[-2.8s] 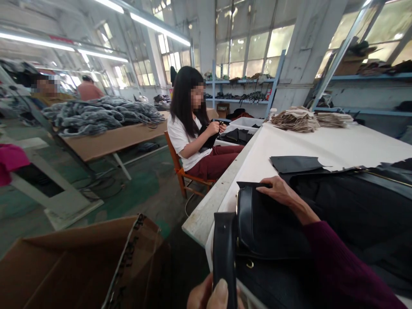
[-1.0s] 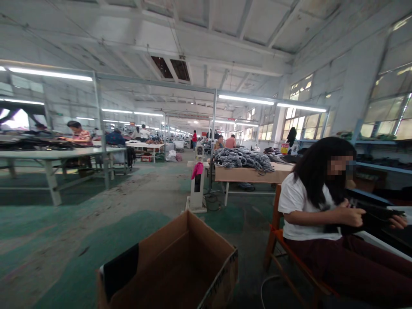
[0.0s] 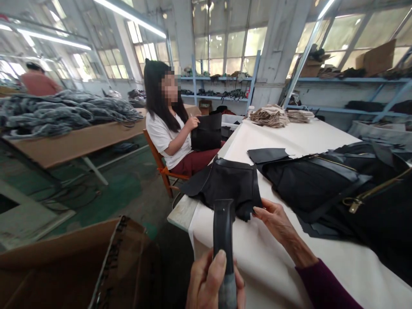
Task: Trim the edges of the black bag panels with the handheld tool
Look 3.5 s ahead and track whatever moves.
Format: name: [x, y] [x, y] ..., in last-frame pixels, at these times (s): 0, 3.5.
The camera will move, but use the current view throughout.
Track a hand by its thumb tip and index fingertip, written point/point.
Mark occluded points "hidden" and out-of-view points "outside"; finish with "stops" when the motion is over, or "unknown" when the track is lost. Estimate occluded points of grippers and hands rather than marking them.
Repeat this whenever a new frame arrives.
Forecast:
black bag panel: [227, 186] [256, 214]
right hand: [254, 207]/[249, 203] [241, 240]/[232, 231]

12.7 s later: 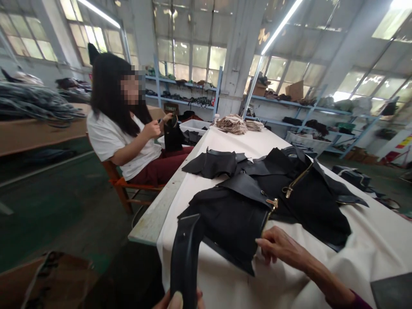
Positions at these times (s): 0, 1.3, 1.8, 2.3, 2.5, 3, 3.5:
black handheld trimmer: hidden hidden hidden hidden [221, 257] [193, 298] outside
black bag panel with gold zipper: [229, 219] [223, 230] [216, 232] [209, 241] [201, 236] [208, 236] [200, 217]
right hand: [258, 231]/[268, 244] [274, 211]/[267, 213] [272, 217]/[267, 223] [267, 218]/[262, 224] [256, 202]/[253, 209] [262, 263]/[255, 274] [228, 223]/[222, 225]

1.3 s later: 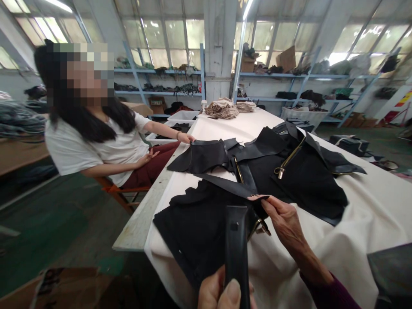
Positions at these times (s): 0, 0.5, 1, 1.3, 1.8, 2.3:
black handheld trimmer: hidden hidden hidden [194, 265] outside outside
black bag panel with gold zipper: [206, 227] [199, 231] [192, 242] [188, 235] [193, 235] [183, 217]
right hand: [260, 199]/[253, 202] [259, 205]/[255, 212] [253, 208]/[250, 214] [244, 191]/[242, 197] [249, 257]/[245, 267] [213, 218]/[208, 221]

